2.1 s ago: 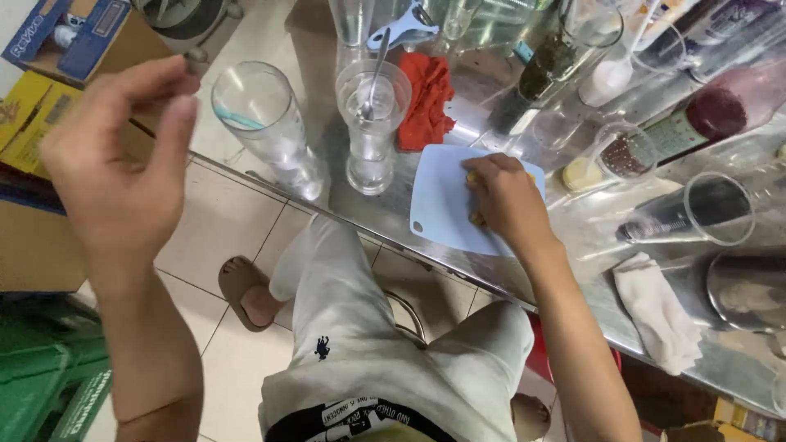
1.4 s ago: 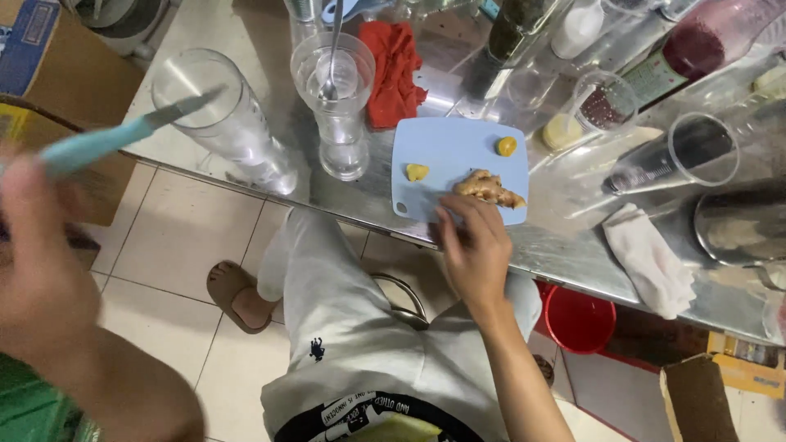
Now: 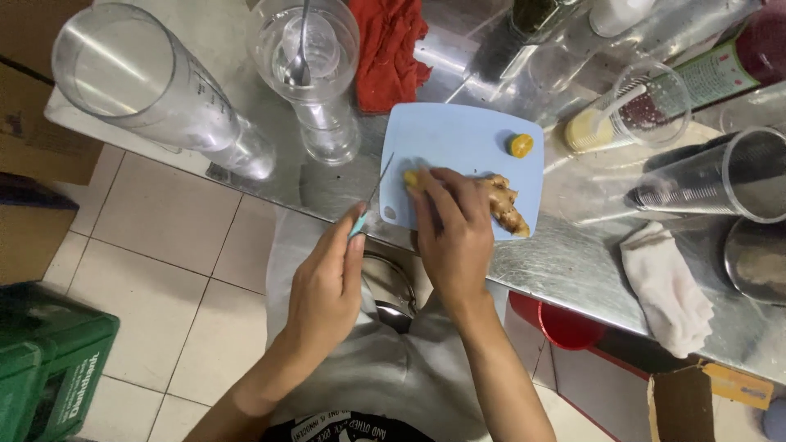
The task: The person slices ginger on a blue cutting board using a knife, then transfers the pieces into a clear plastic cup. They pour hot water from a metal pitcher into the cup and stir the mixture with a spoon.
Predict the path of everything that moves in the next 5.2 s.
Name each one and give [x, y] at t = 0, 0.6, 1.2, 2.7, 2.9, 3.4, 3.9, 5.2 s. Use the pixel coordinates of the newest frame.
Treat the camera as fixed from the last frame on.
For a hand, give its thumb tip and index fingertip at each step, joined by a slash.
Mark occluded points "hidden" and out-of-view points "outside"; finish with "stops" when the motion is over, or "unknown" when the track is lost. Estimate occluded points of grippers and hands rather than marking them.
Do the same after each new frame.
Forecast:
small knife with teal handle: [365, 214] [365, 213] [379, 215] [401, 208] [388, 212] [404, 211] stops
left hand: [361, 235]/[360, 203] [361, 235]/[360, 202] [372, 247]/[369, 209] [395, 254]/[392, 206] [384, 242]/[378, 204] [385, 253]/[396, 204] [380, 253]/[392, 202] [379, 261]/[395, 209]
right hand: [415, 186]/[420, 170] [420, 192]/[427, 167] [409, 188]/[416, 176] [424, 197]/[426, 194] stops

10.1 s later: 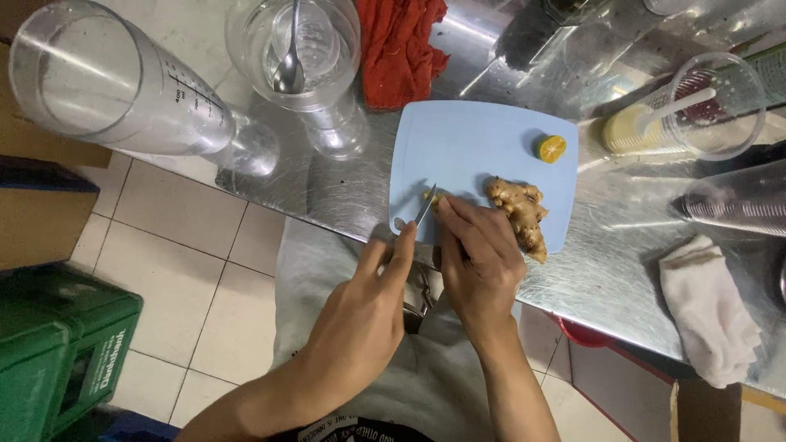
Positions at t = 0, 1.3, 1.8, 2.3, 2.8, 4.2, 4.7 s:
small knife with teal handle: [418, 222] [417, 224] [420, 216] [423, 214] [424, 210] [407, 208] [423, 206]
small peeled yellow ginger piece: [434, 199] [433, 197] [432, 198] [433, 198] [433, 199] [441, 204] [453, 211]
left hand: [391, 288]/[415, 227] [392, 291]/[415, 227] [400, 283]/[419, 224] [394, 286]/[419, 225] [394, 281]/[420, 221] [385, 275]/[401, 213] [392, 268]/[418, 212]
right hand: [444, 213]/[440, 205] [443, 213]/[439, 206] [442, 215]/[440, 205] [443, 215]/[441, 206] [448, 216]/[442, 206] [451, 213]/[448, 213] [462, 222]/[460, 219]

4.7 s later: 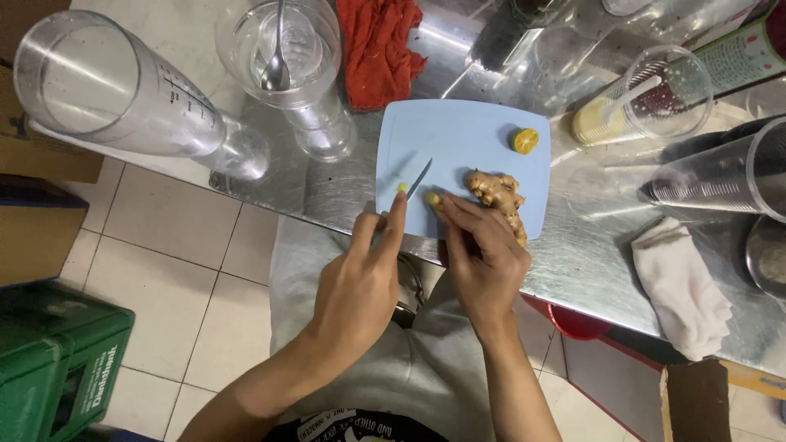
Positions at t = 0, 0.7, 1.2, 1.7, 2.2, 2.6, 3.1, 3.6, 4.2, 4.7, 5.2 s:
small knife with teal handle: [407, 196] [419, 226] [419, 224] [420, 221] [421, 222] [421, 223] [425, 213] [426, 211] [419, 223] stops
left hand: [380, 257]/[402, 201] [400, 278]/[412, 227] [398, 278]/[415, 228] [397, 276]/[416, 224] [397, 283]/[418, 226] [400, 283]/[419, 226] [404, 277]/[423, 219] [406, 276]/[424, 218] [401, 290]/[417, 228] [401, 286]/[418, 227] [402, 282]/[417, 226]

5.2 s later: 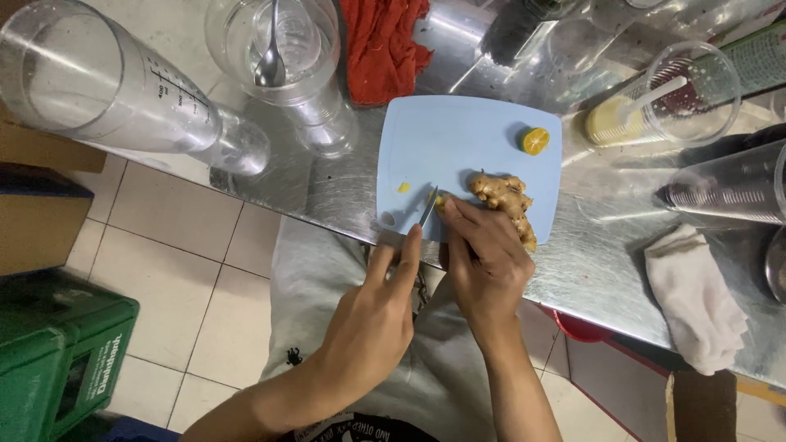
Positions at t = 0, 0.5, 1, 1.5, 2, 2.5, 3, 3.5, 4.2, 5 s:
small knife with teal handle: [421, 223] [423, 216] [419, 206] [408, 197] [423, 229] [425, 225] [426, 228] [426, 228] [429, 223] [428, 220]
left hand: [402, 287]/[419, 230] [405, 281]/[421, 228] [401, 272]/[413, 211] [376, 258]/[401, 203] [397, 287]/[415, 233] [392, 281]/[419, 234] [388, 283]/[421, 238] [385, 287]/[421, 238] [387, 282]/[426, 233] [390, 272]/[423, 228]

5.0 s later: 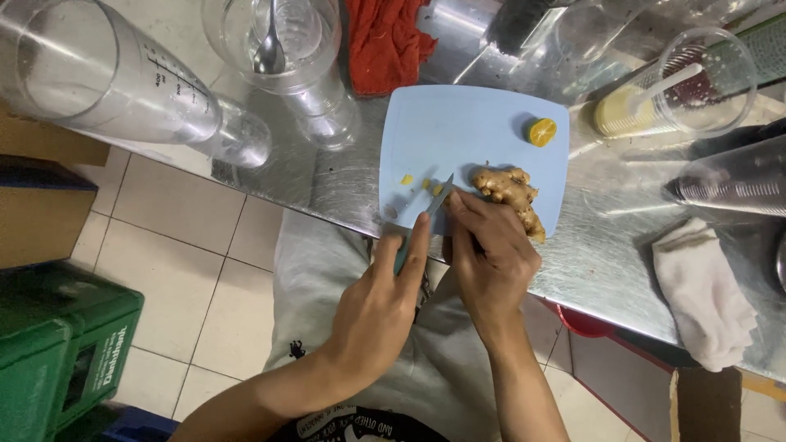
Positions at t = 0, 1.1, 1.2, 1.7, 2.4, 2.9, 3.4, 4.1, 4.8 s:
left hand: [391, 266]/[424, 222] [397, 272]/[419, 221] [398, 274]/[420, 223] [389, 283]/[425, 229] [395, 279]/[428, 226] [393, 287]/[424, 232] [395, 283]/[422, 230] stops

